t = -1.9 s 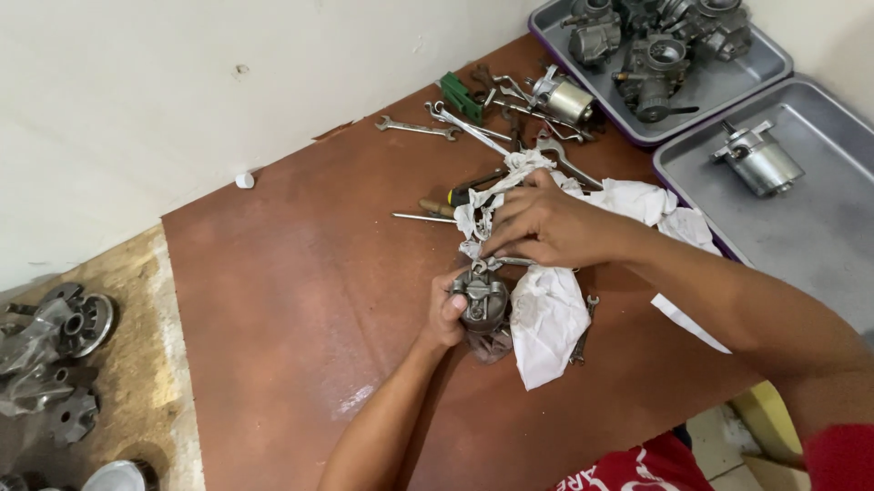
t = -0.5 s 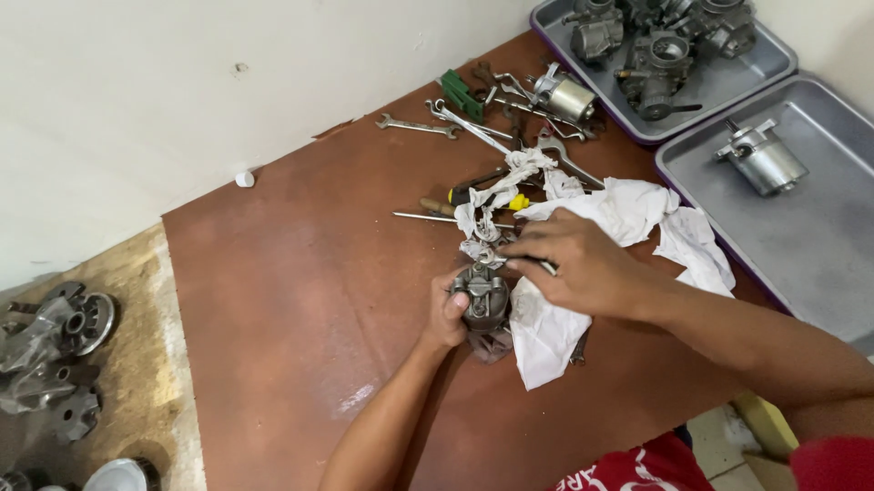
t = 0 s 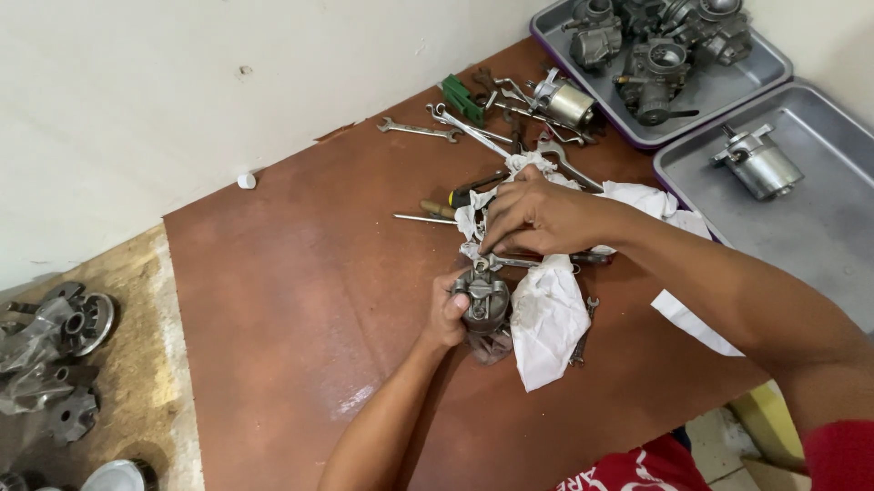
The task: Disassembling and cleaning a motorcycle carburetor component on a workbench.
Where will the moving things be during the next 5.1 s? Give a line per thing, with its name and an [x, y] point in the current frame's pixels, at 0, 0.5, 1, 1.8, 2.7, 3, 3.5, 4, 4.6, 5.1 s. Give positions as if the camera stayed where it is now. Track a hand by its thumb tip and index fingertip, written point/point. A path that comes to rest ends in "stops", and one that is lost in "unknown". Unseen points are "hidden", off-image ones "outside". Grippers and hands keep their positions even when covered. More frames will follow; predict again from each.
small steel wrench: [508, 250] [510, 258] [523, 271] hidden [525, 278] [526, 254] hidden hidden hidden [524, 263]
left hand: [468, 295]/[490, 292] [466, 295]/[486, 292] [472, 295]/[486, 290] [470, 301]/[491, 293] [473, 304]/[486, 296] [467, 297]/[489, 290] [467, 300]/[490, 293] [466, 304]/[491, 294] [462, 305]/[488, 299] [482, 318]/[495, 304]
right hand: [499, 251]/[485, 256] [500, 256]/[491, 260] [506, 272]/[496, 267] [493, 249]/[479, 258] [510, 282]/[498, 276] [512, 259]/[496, 252] [491, 250]/[479, 259] [488, 253]/[479, 264] [485, 255]/[477, 268] [514, 270]/[505, 277]

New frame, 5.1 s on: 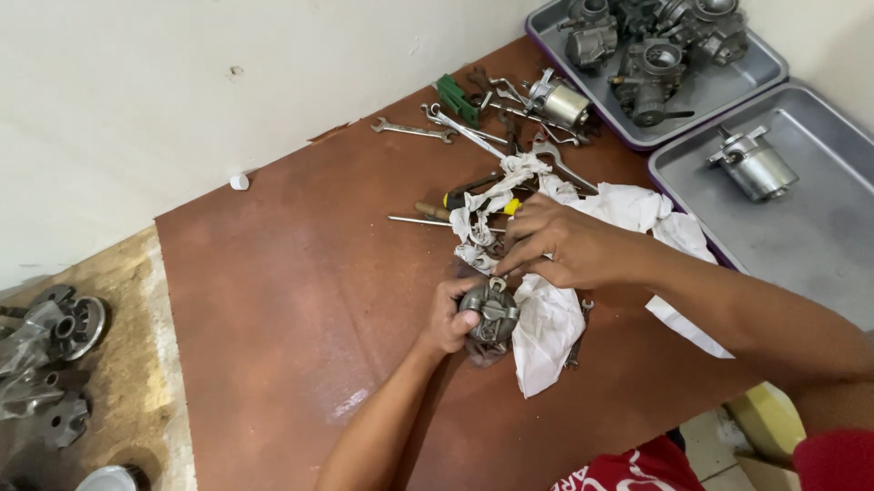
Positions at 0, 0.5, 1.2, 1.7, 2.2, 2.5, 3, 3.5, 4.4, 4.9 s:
dark grey cylindrical metal motor housing: [489, 312] [482, 305] [481, 302] [483, 299] [469, 292] [462, 289] [459, 282] [465, 276] stops
small steel wrench: [522, 265] [514, 265] [514, 260] [516, 254] [521, 234] [516, 237] [529, 243] [556, 246] stops
left hand: [480, 319]/[492, 305] [467, 303]/[488, 301] [468, 298]/[488, 296] [474, 299]/[489, 296] [447, 289]/[484, 285] [440, 276]/[460, 271] [432, 261]/[468, 255] [427, 256]/[470, 249] [431, 253]/[468, 241] [434, 254]/[466, 242]
right hand: [513, 272]/[503, 278] [506, 255]/[495, 269] [521, 254]/[493, 264] [522, 268]/[491, 262] [525, 231]/[515, 223] [531, 234]/[524, 232] [540, 233]/[533, 234] [586, 308]/[576, 294] [582, 274]/[581, 267] [577, 283]/[574, 275]

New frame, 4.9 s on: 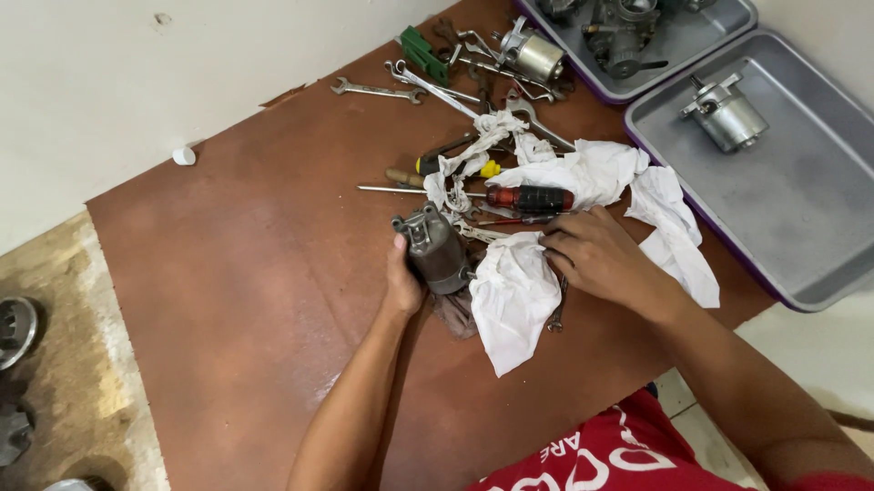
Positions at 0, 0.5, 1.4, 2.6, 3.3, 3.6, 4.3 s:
dark grey cylindrical metal motor housing: [434, 250] [436, 250] [439, 251] [449, 248] stops
small steel wrench: [524, 221] [530, 225] [545, 235] [487, 206] stops
left hand: [398, 232]/[432, 218] [406, 231]/[436, 217] [411, 239]/[444, 228] [459, 259]/[454, 222] [485, 256]/[460, 228] stops
right hand: [548, 252]/[546, 245] [546, 262]/[555, 242] [555, 249]/[554, 227] [464, 218]/[461, 201] [464, 219]/[459, 218] [467, 217]/[464, 212] [474, 216]/[457, 221]

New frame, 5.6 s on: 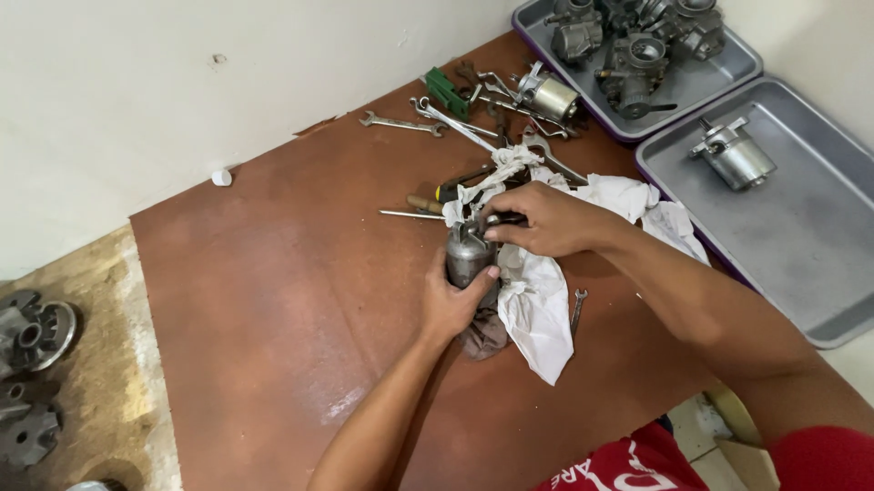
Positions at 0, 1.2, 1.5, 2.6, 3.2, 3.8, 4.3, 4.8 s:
small steel wrench: [512, 220] [521, 223] [536, 220] [537, 215] [531, 226] [518, 214] [523, 212] [531, 210]
right hand: [495, 237]/[488, 232] [506, 232]/[477, 222] [517, 242]/[490, 221] [514, 231]/[481, 217] [500, 236]/[501, 229] [509, 221]/[483, 216] [510, 232]/[477, 219] [509, 227]/[466, 210]

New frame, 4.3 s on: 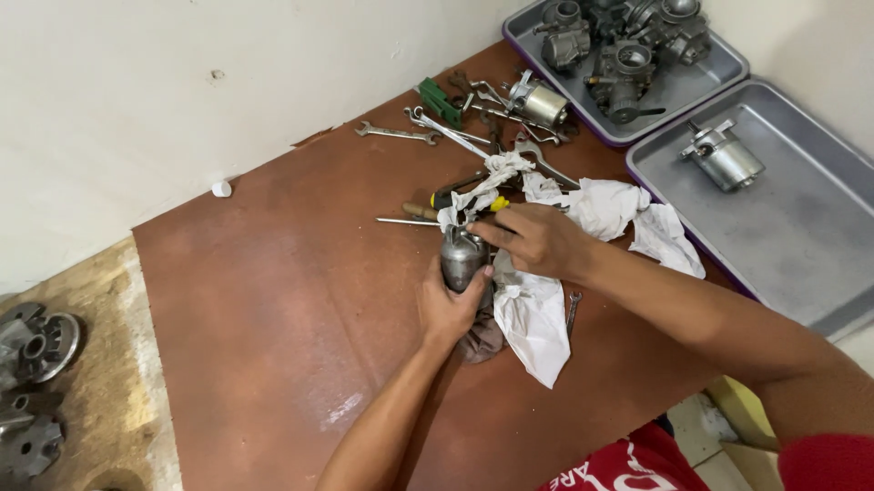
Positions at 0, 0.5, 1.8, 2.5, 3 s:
small steel wrench: [516, 217] [524, 215] [526, 253] hidden hidden
left hand: [491, 269]/[464, 265] [485, 267]/[462, 268] [471, 278]/[461, 251] [457, 273]/[461, 248] [453, 273]/[466, 250]
right hand: [503, 237]/[471, 225] [503, 232]/[460, 217] [512, 268]/[506, 255] [476, 291]/[477, 246] [475, 291]/[480, 246]

